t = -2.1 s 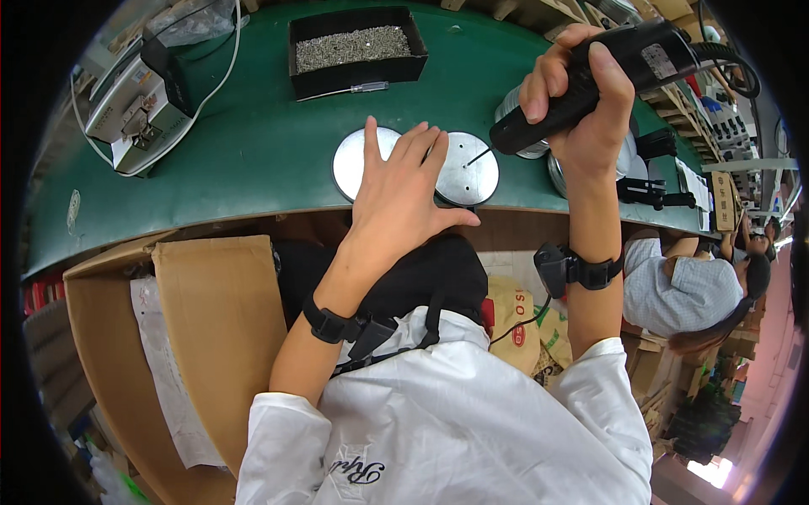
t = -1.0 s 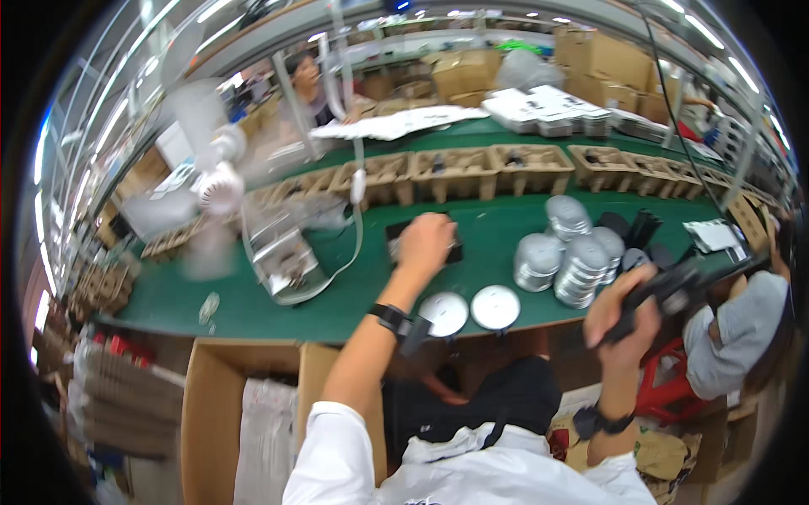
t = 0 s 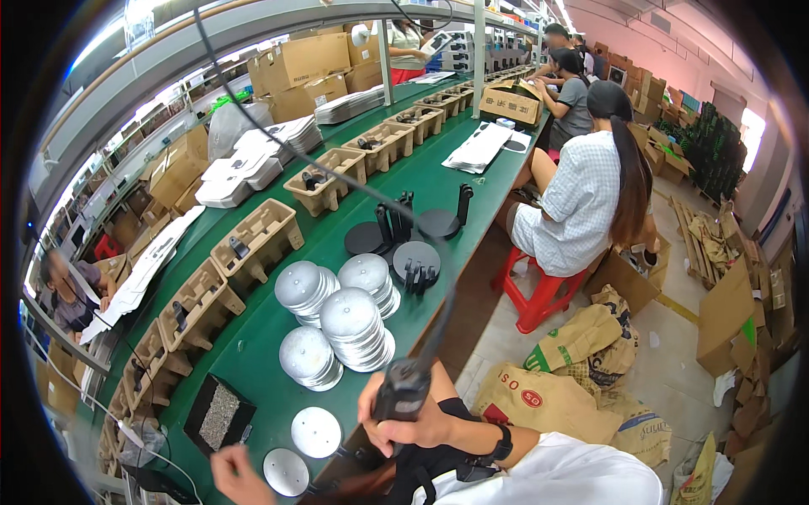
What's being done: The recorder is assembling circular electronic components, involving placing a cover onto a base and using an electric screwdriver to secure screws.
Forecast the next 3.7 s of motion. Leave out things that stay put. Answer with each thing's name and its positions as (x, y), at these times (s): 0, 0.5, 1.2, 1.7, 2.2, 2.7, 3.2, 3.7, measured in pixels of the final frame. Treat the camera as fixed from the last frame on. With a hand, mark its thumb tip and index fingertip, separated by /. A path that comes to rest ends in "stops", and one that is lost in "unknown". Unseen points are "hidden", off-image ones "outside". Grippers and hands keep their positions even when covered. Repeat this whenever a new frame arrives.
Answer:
black electric screwdriver: (402, 394) (363, 413) (317, 430) (295, 460) (249, 472) (231, 501) (411, 401) (455, 311)
round base with silver cover: (286, 471) (286, 471) (286, 471) (286, 471) (286, 471) (286, 471) (298, 477) (389, 423)
left hand: (237, 447)/(240, 452) (335, 503)/(333, 504) outside outside outside outside outside (422, 442)/(368, 401)
right hand: (374, 433)/(362, 418) (352, 432)/(318, 436) (297, 455)/(286, 467) (266, 497)/(254, 485) outside outside (371, 447)/(365, 439) (403, 413)/(399, 395)

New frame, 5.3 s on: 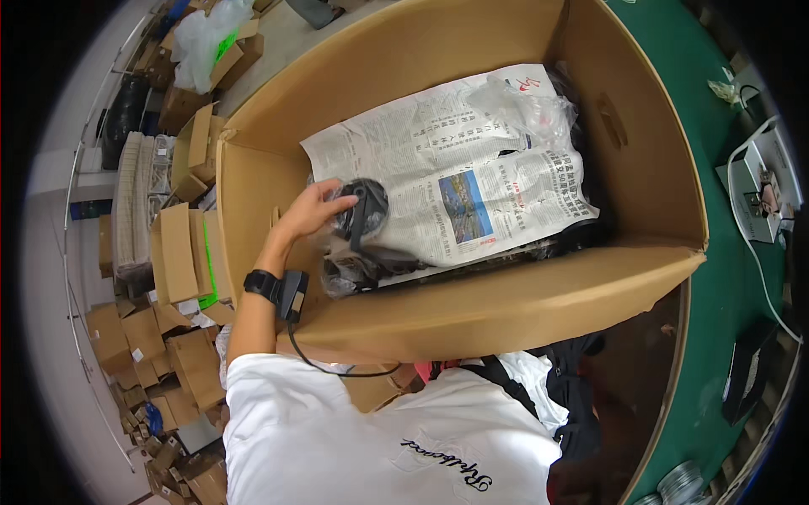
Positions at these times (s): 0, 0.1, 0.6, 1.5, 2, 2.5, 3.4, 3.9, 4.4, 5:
black round base with arm: (362, 221) (483, 202) (483, 202) (483, 202) (483, 202) (483, 202) (546, 226) (621, 320) (691, 475) (705, 454)
black round base with arm: (359, 205) (349, 170) (368, 216) (368, 216) (368, 216) (368, 216) (496, 237) (552, 271) (664, 354) (729, 396)
clear plastic bag: (356, 212) (342, 175) (332, 131) (600, 426) (326, 424) (320, 382) hidden hidden hidden hidden
left hand: (353, 201)/(345, 203) (331, 166)/(332, 167) (284, 135)/(293, 124) (559, 449)/(604, 470) (337, 431)/(341, 420) (314, 382)/(316, 378) (562, 224)/(603, 201) (621, 204)/(610, 192) (727, 468)/(738, 450) (754, 404)/(757, 401)
right hand: outside outside outside (570, 419)/(630, 381) (549, 233)/(538, 180) (640, 199)/(631, 157) (661, 443)/(658, 435) (681, 432)/(682, 424) unknown

